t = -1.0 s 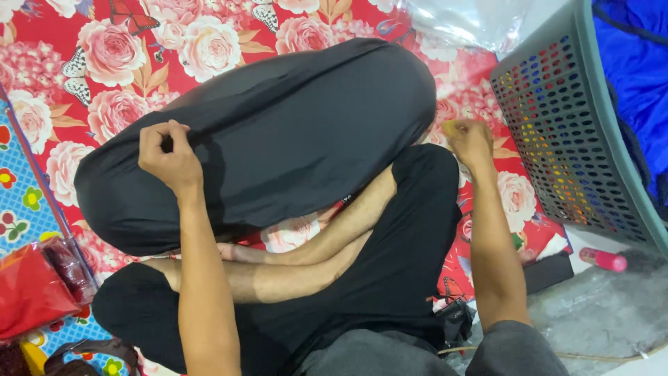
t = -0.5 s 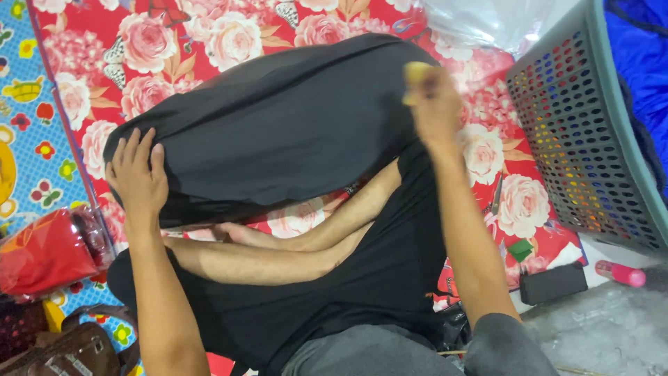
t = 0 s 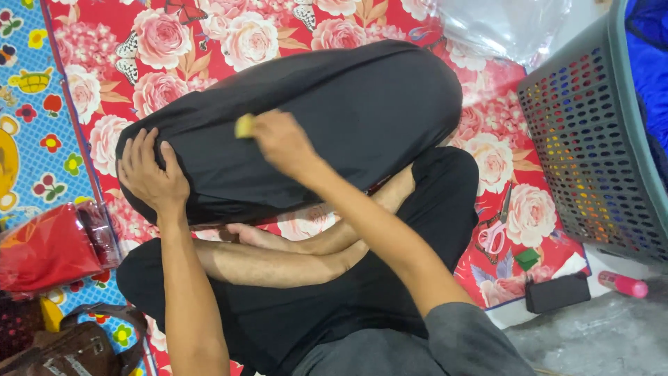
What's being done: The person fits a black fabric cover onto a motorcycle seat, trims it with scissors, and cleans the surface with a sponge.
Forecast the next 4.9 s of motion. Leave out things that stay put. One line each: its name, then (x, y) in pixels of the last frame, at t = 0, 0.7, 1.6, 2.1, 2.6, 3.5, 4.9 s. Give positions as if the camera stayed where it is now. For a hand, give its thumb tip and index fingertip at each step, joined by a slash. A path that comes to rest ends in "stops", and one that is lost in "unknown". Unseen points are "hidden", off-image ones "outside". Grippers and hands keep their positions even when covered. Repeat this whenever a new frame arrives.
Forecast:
yellow sponge: (245, 126) (341, 103) (393, 72) (401, 77) (407, 120) hidden hidden
black fabric seat cover: (295, 127) (295, 127) (295, 127) (295, 127) (295, 127) (295, 127) (273, 132)
left hand: (165, 143)/(155, 129) (161, 141)/(152, 128) (159, 140)/(150, 129) (157, 142)/(148, 130) (156, 143)/(145, 131) (154, 139)/(145, 127) (151, 138)/(142, 125)
right hand: (259, 135)/(253, 127) (359, 113)/(352, 101) (396, 91)/(386, 75) (405, 99)/(398, 77) (422, 133)/(416, 119) (462, 108)/(448, 113) (447, 135)/(444, 132)

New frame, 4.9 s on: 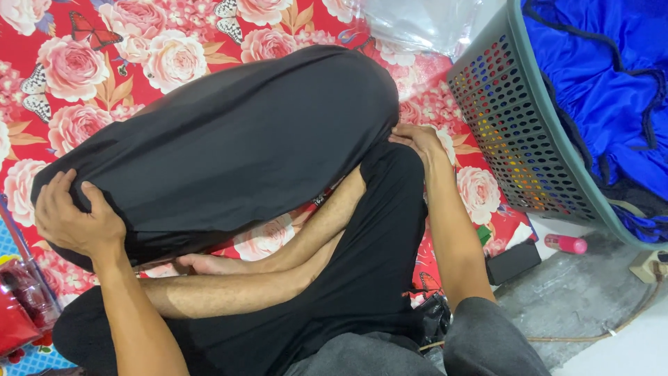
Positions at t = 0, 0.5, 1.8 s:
black fabric seat cover: (224, 155) (228, 152) (213, 186)
left hand: (85, 184)/(72, 172) (87, 184)/(74, 172) (41, 214)/(32, 206)
right hand: (397, 130)/(395, 128) (397, 129)/(398, 131) (297, 108)/(281, 109)

